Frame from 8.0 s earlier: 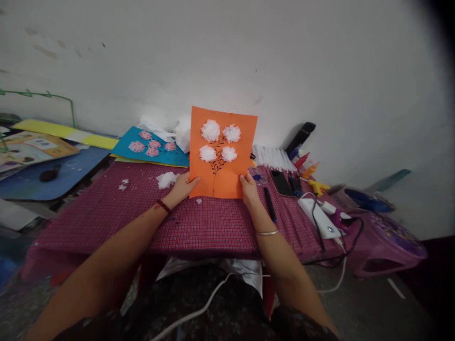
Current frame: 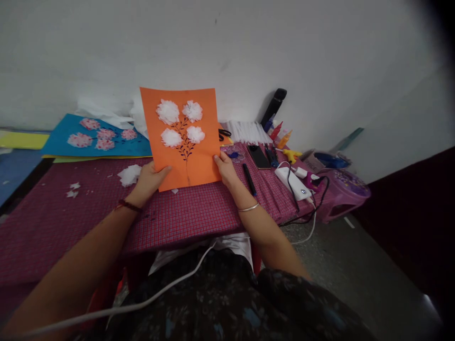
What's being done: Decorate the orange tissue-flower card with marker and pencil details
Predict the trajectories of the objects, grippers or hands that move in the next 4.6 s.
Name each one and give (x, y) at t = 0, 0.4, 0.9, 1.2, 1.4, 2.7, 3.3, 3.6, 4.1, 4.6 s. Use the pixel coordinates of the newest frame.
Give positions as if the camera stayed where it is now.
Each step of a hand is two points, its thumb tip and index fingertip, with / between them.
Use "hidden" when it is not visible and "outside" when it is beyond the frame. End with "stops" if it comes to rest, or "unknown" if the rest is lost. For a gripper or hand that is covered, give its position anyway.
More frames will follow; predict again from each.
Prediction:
orange card with white tissue flowers: (183, 140) (175, 136) (151, 125) (180, 175) (183, 175) (197, 176) stops
black marker: (249, 180) (249, 180) (249, 180) (252, 173) (260, 173) (236, 159) stops
right hand: (212, 153)/(209, 151) (213, 155)/(209, 154) (245, 183)/(247, 173) (252, 181)/(246, 176) (257, 171)/(253, 168) (239, 150)/(232, 156) (237, 151)/(233, 158) stops

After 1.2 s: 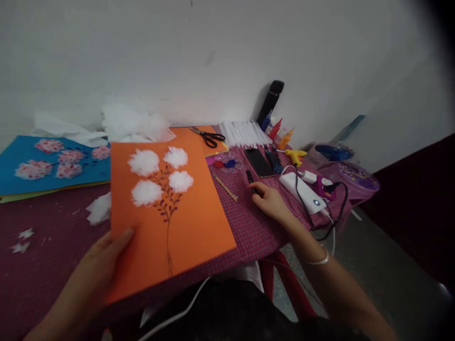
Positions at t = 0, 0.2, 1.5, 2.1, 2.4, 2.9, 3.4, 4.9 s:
orange card with white tissue flowers: (165, 203) (169, 202) (188, 198) stops
black marker: (254, 185) (264, 187) (233, 172) stops
right hand: (254, 195)/(247, 188) (261, 186)/(255, 183) (236, 161)/(228, 169) (233, 162)/(229, 170) (233, 164)/(229, 170) stops

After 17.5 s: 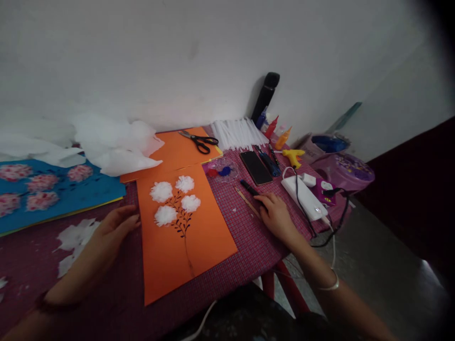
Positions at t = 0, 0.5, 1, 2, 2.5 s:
orange card with white tissue flowers: (181, 221) (185, 224) (166, 241) (172, 241) (172, 241)
stack of colored paper with orange top sheet: (176, 152) (176, 152) (176, 152) (175, 148) (172, 144)
left hand: (140, 217)/(138, 209) (152, 206)/(144, 213) (120, 229)/(118, 229) (190, 163)/(194, 152) (178, 159)/(180, 153)
right hand: (263, 206)/(254, 198) (233, 215)/(223, 212) (207, 208)/(197, 207) (213, 206)/(205, 208) (212, 206)/(203, 209)

